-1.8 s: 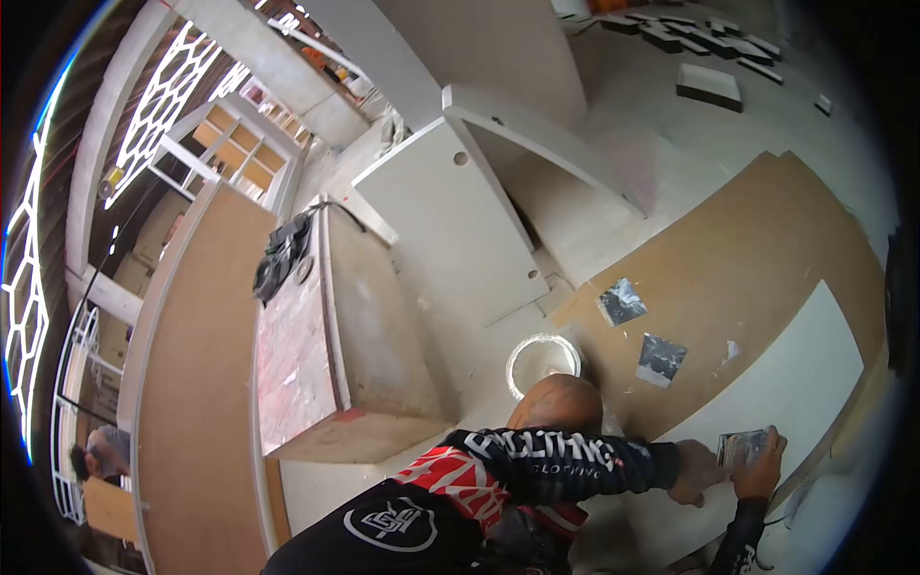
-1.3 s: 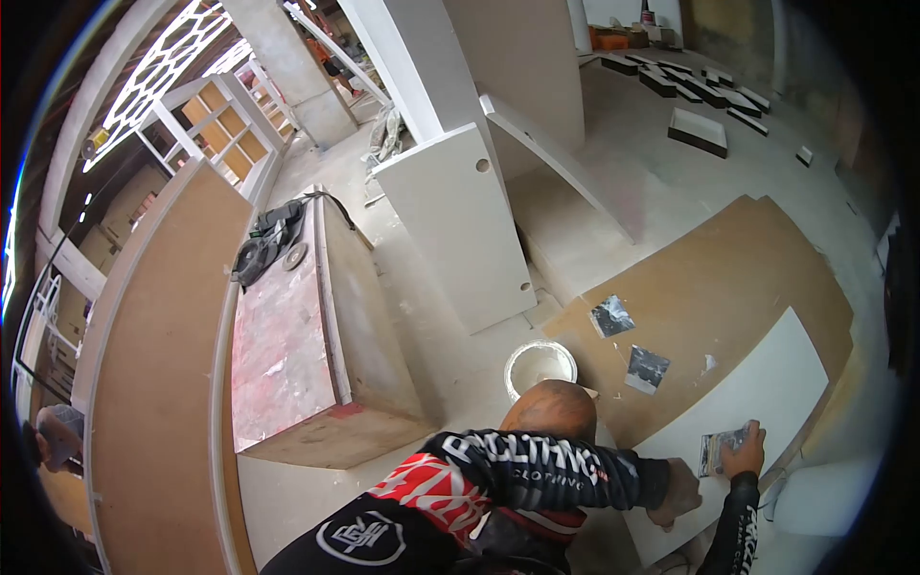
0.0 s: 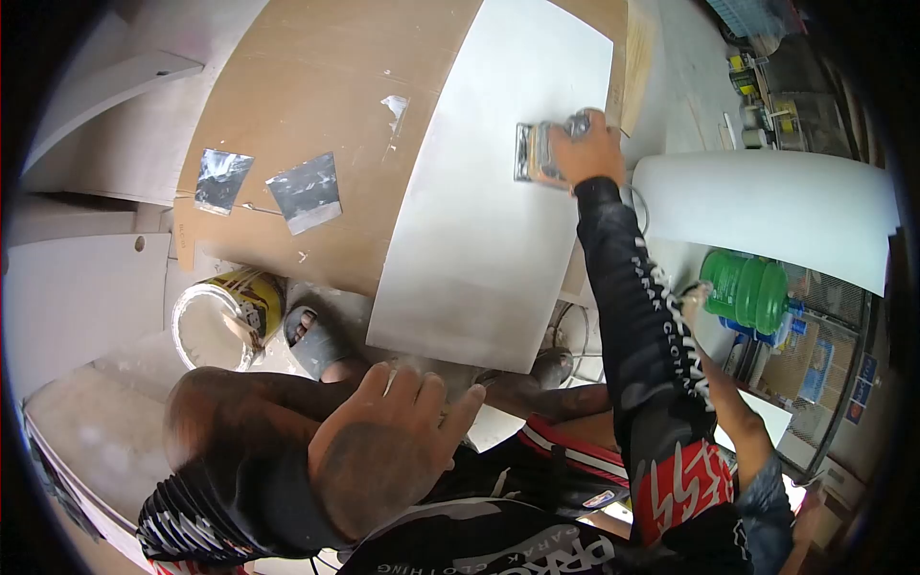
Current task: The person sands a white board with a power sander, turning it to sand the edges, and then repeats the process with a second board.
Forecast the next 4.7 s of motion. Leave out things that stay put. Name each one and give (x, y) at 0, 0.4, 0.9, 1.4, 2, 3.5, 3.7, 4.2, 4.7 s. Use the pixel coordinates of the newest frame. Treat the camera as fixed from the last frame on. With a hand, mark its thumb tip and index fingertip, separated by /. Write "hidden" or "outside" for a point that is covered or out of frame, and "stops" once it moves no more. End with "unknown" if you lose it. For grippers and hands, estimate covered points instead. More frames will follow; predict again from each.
orange and gray power sander: (552, 151) (553, 93) (550, 95) (556, 97) (504, 97) (559, 162) (558, 128) (557, 95) (553, 92)
left hand: (437, 463)/(467, 389) (430, 450)/(452, 371) (426, 449)/(447, 370) (425, 434)/(444, 365) (433, 434)/(454, 366) (432, 453)/(456, 384) (430, 451)/(453, 378) (425, 435)/(446, 366) (419, 435)/(438, 369)
right hand: (554, 128)/(584, 115) (556, 63)/(591, 56) (552, 65)/(590, 57) (560, 67)/(595, 60) (503, 79)/(531, 63) (565, 138)/(596, 130) (565, 104)/(598, 98) (562, 60)/(598, 60) (558, 61)/(596, 60)

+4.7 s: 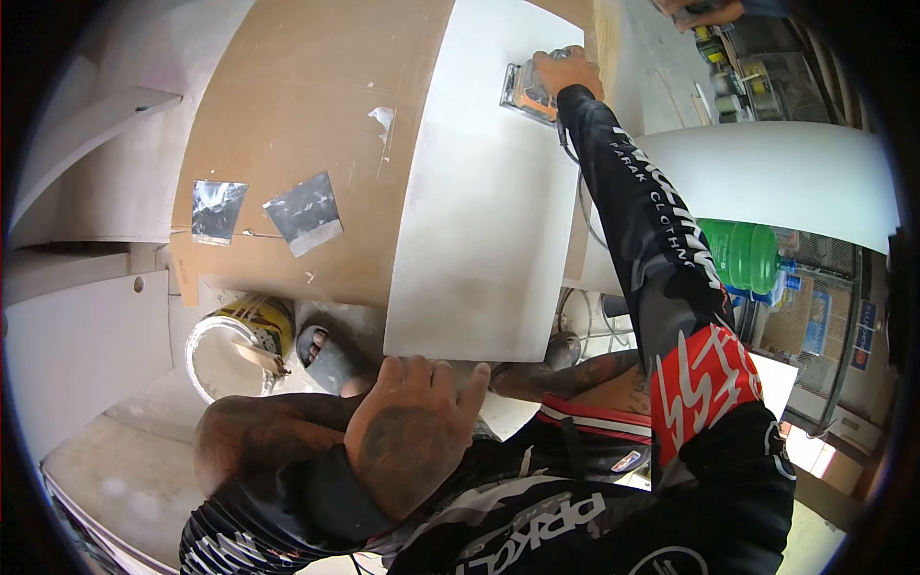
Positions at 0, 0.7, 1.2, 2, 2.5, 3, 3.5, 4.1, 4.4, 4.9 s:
orange and gray power sander: (535, 88) (498, 79) (545, 94) (525, 84) (527, 86) (514, 81) (555, 101) (542, 101) (527, 91) (536, 85)
left hand: (459, 434)/(469, 368) (462, 423)/(477, 368) (463, 428)/(473, 364) (463, 429)/(475, 367) (460, 413)/(474, 367) (465, 426)/(477, 368) (460, 419)/(475, 367) (463, 425)/(480, 372) (462, 419)/(478, 374) (457, 413)/(472, 366)
right hand: (537, 58)/(572, 51) (493, 46)/(531, 31) (548, 64)/(580, 58) (525, 54)/(558, 43) (526, 57)/(561, 45) (515, 51)/(548, 37) (562, 74)/(593, 67) (544, 73)/(576, 63) (530, 60)/(563, 49) (539, 53)/(571, 44)

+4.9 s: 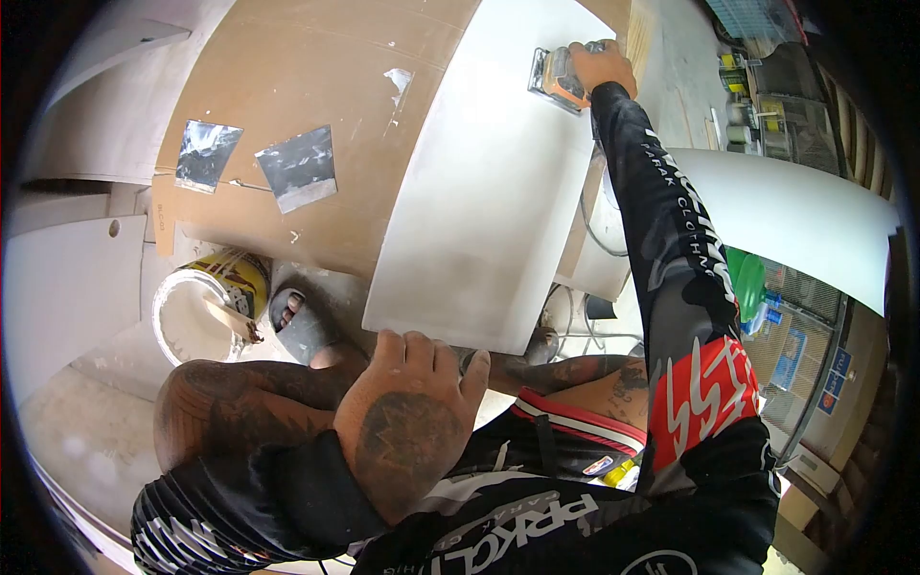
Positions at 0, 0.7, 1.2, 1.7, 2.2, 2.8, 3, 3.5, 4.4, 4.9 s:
orange and gray power sander: (562, 76) (559, 80) (548, 64) (545, 79) (559, 73) (549, 89) (551, 110) (529, 181) (551, 76) (547, 75)
left hand: (444, 404)/(465, 356) (445, 407)/(471, 358) (445, 405)/(466, 353) (444, 424)/(468, 358) (442, 416)/(460, 351) (444, 410)/(463, 355) (446, 423)/(466, 357) (446, 440)/(472, 362) stops
right hand: (573, 45)/(606, 43) (569, 50)/(601, 47) (557, 31)/(593, 28) (555, 47)/(591, 43) (570, 41)/(602, 41) (559, 59)/(595, 53) (561, 83)/(592, 77) (538, 175)/(564, 150) (563, 50)/(588, 39) (553, 47)/(589, 39)

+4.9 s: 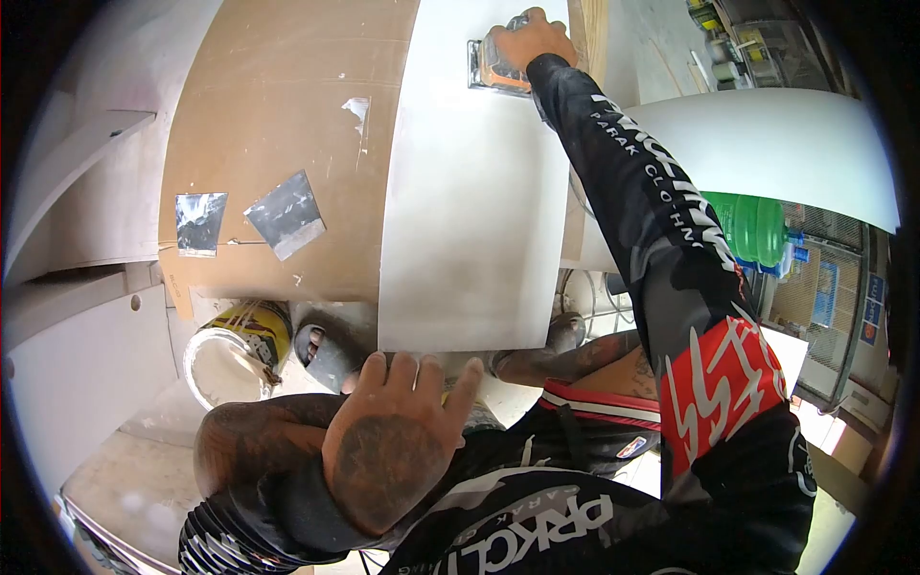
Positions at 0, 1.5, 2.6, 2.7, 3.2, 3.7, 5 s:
orange and gray power sander: (500, 62) (532, 215) (522, 115) (524, 114) (522, 111) (510, 104) (539, 120)
left hand: (451, 446)/(462, 367) (456, 457)/(481, 382) (451, 446)/(463, 372) stops
right hand: (496, 33)/(532, 13) (540, 216)/(558, 183) (547, 126)/(518, 88) (550, 124)/(522, 85) (547, 117)/(519, 80) (536, 109)/(506, 72) (560, 126)/(540, 86)

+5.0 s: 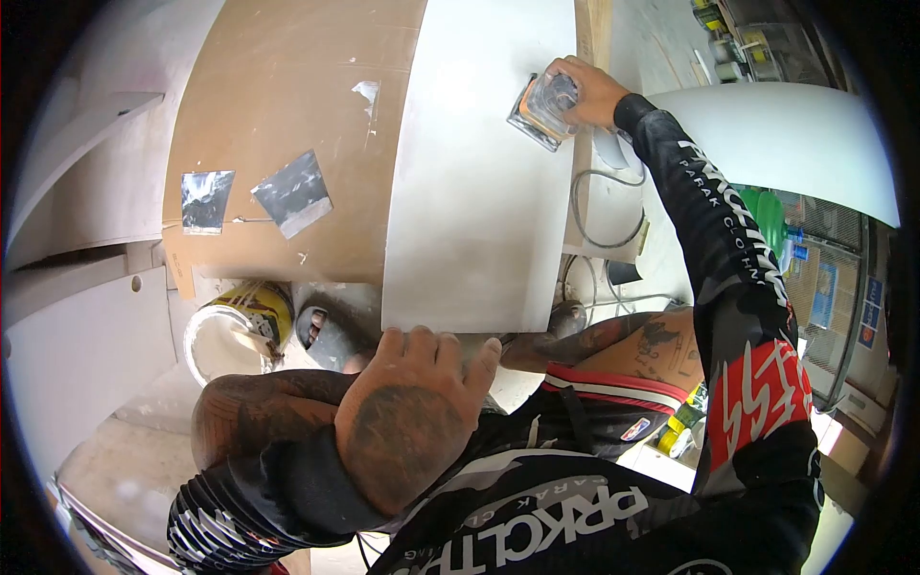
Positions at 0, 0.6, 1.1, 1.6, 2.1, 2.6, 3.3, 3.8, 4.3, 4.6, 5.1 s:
orange and gray power sander: (546, 108) (493, 82) (467, 79) (536, 105) (526, 98) (533, 100) (542, 107) (495, 71) (456, 109) (484, 207) (542, 271)
left hand: (459, 421)/(475, 345) (459, 426)/(472, 349) (458, 424)/(476, 351) (461, 425)/(479, 347) (460, 424)/(478, 352) (456, 426)/(473, 351) (455, 421)/(471, 355) (458, 432)/(477, 373) (470, 445)/(494, 365) (463, 430)/(493, 367) (496, 222)/(492, 168)
right hand: (567, 114)/(548, 74) (518, 86)/(489, 48) (489, 81)/(454, 44) (558, 111)/(538, 71) (551, 101)/(527, 60) (556, 105)/(533, 68) (564, 112)/(548, 75) (514, 71)/(497, 34) (469, 114)/(441, 79) (498, 224)/(471, 195) (540, 306)/(536, 264)

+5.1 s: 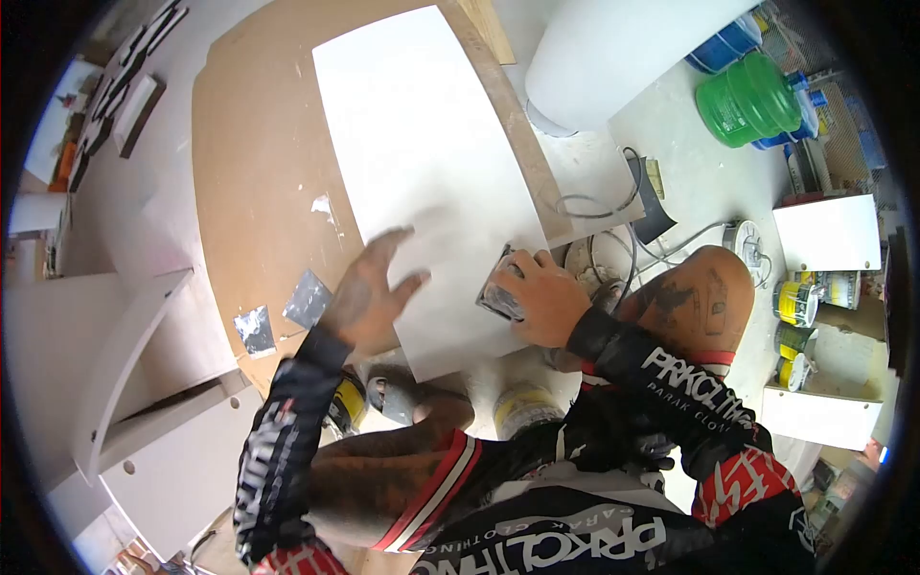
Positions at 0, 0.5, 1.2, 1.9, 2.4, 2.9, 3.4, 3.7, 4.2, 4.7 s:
orange and gray power sander: (509, 287) (521, 289) (521, 270) (453, 256) (481, 342) (682, 251) (707, 237) (696, 245) (621, 274) (458, 406)
long white board: (428, 184) (428, 184) (428, 184) (425, 186) (421, 183) (433, 185) (400, 191) (424, 221) (434, 201) (433, 241)
left hand: (423, 276)/(404, 232) (446, 168)/(419, 138) (431, 327)/(396, 314) (412, 353)/(407, 350) (391, 342)/(394, 342) (425, 315)/(393, 321) (377, 344)/(334, 342) (438, 412)/(403, 429) (468, 449)/(435, 459) (460, 480)/(434, 472)
right hand: (523, 319)/(497, 284) (500, 329)/(482, 300) (517, 292)/(515, 246) (450, 268)/(442, 210) (491, 352)/(463, 312) (699, 286)/(733, 217) (724, 268)/(751, 211) (716, 273)/(743, 211) (681, 285)/(667, 121) (529, 391)/(361, 347)

